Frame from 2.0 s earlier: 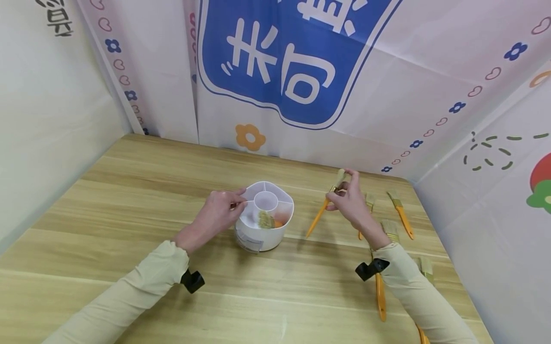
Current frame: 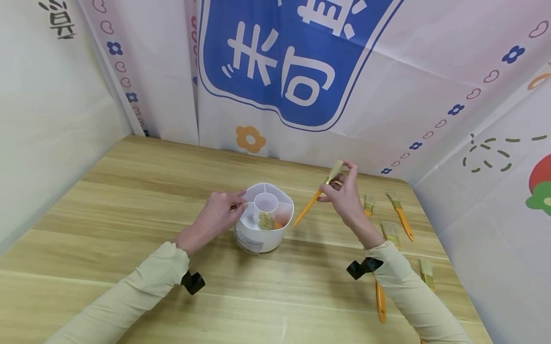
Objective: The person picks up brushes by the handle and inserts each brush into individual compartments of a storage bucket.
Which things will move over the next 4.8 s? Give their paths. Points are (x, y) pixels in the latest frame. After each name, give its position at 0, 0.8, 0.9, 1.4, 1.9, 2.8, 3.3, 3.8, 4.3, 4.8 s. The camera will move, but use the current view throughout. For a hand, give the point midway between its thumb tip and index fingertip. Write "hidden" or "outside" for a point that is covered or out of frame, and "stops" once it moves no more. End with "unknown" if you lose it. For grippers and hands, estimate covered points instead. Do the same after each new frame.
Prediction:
orange-handled paintbrush: (319, 194) (319, 188) (318, 188) (304, 197) (296, 205) (289, 209) stops
right hand: (323, 173) (324, 169) (324, 169) (307, 177) (295, 188) (283, 199) (307, 196) (340, 200) (357, 203) (362, 202)

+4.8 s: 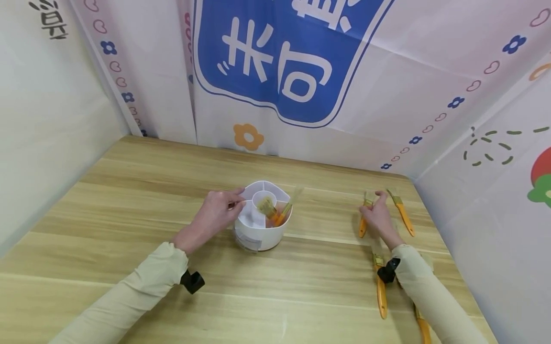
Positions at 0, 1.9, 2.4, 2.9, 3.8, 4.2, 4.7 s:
orange-handled paintbrush: (287, 208) (282, 218) (271, 223) (265, 223) (251, 219) stops

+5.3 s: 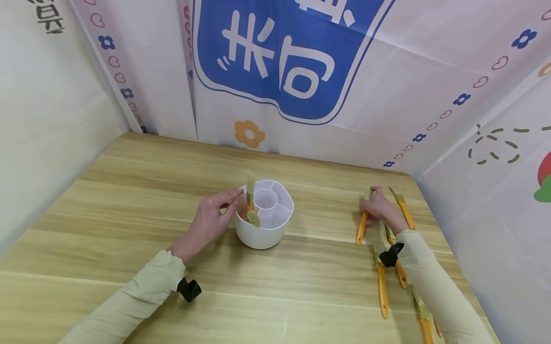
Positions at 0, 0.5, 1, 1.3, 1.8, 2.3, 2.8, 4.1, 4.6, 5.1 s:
orange-handled paintbrush: (365, 218) (363, 222) (360, 227) (356, 230) (351, 232) (344, 233) (339, 232) (332, 218) (326, 212) (319, 209)
right hand: (360, 197) (358, 198) (356, 201) (353, 204) (349, 205) (345, 205) (340, 205) (335, 195) (332, 188) (328, 184)

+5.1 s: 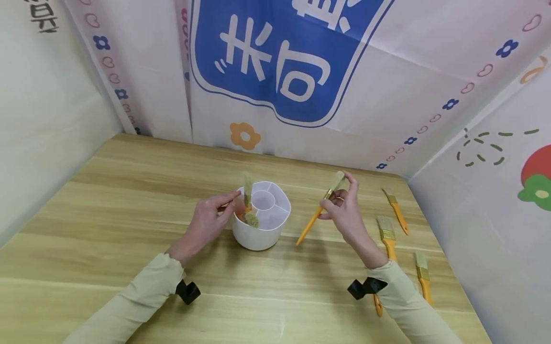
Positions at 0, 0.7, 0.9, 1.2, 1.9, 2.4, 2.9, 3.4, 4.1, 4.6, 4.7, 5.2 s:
orange-handled paintbrush: (320, 208) (314, 197) (312, 193) (308, 191) (288, 199) (275, 204) (264, 209) (258, 211) stops
right hand: (325, 186) (320, 177) (317, 175) (313, 173) (289, 182) (268, 194) (253, 208) (251, 210) (256, 209) (267, 205) (273, 204) (303, 208)

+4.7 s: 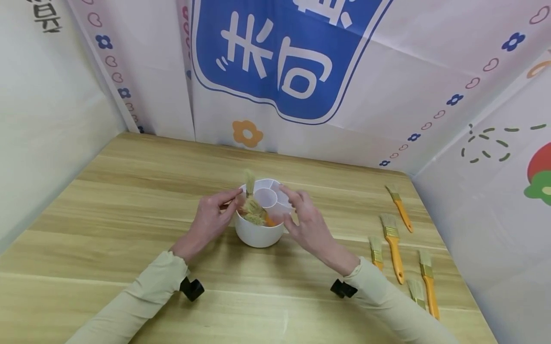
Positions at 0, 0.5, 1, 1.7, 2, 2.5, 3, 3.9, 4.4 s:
orange-handled paintbrush: (379, 266) (379, 266) (379, 266) (379, 266) (379, 266) (379, 266) (377, 270) (365, 245) (367, 243)
right hand: (275, 202) (305, 205) (323, 213) (349, 229) (357, 234) (363, 238) (366, 238) (355, 220) (356, 217)

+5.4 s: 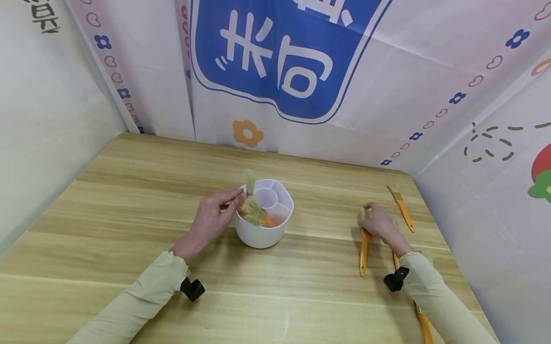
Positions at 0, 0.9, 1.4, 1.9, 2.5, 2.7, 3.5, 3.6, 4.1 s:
orange-handled paintbrush: (365, 241) (352, 237) (342, 235) (335, 233) (330, 233) (329, 233) (326, 229) (326, 228) (323, 223)
right hand: (355, 214) (344, 207) (335, 204) (328, 204) (322, 201) (321, 201) (320, 199) (321, 198) (319, 194)

